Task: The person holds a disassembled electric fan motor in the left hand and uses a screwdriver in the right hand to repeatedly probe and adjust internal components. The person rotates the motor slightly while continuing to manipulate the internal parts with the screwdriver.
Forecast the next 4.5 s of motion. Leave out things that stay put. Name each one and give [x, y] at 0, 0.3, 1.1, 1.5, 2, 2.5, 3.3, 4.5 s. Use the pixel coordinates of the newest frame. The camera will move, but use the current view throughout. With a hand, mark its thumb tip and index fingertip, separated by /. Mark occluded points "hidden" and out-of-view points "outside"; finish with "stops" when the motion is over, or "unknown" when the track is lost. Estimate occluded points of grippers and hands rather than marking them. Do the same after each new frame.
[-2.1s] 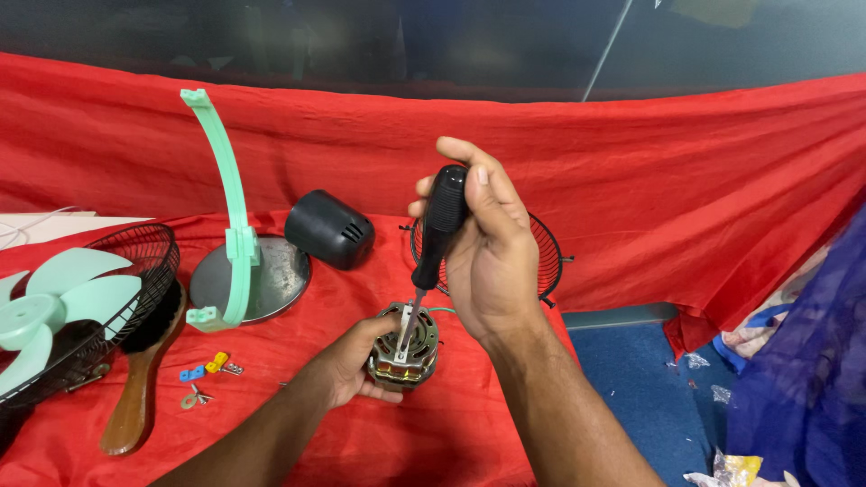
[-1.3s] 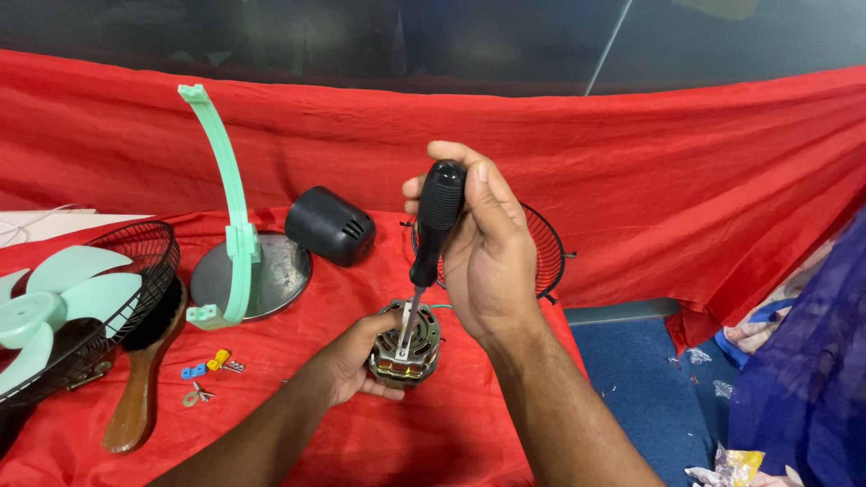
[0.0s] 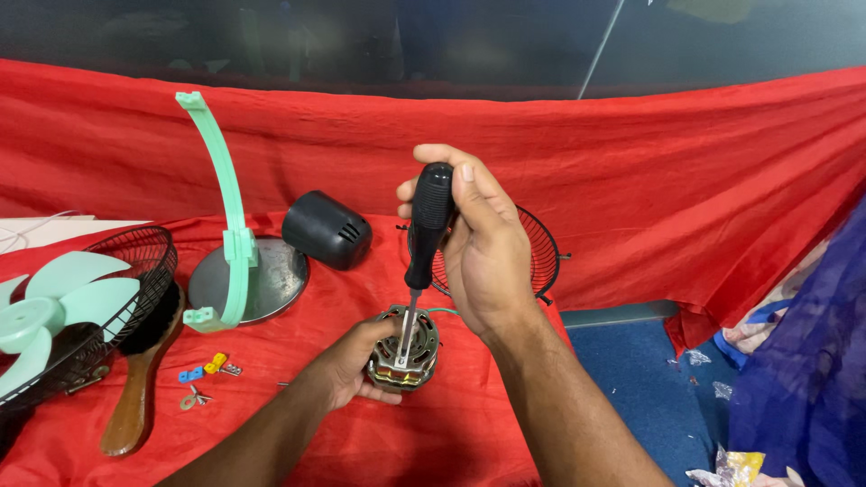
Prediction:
right hand: [465, 166]/[419, 155] [440, 171]/[424, 153] [481, 165]/[436, 148] [455, 167]/[432, 155] [454, 166]/[425, 155] [481, 160]/[431, 157] [450, 165]/[427, 155] [445, 174]/[427, 162]

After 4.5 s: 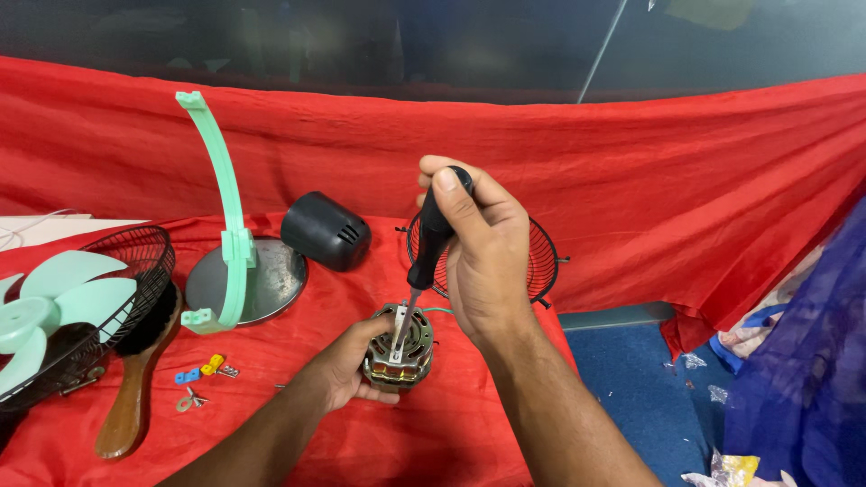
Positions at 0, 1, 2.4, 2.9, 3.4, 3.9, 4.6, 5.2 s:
right hand: [447, 176]/[429, 164] [469, 170]/[435, 152] [474, 168]/[437, 150] [452, 168]/[437, 156] [451, 168]/[435, 161] [474, 168]/[425, 159] [453, 171]/[416, 170] [464, 169]/[429, 167]

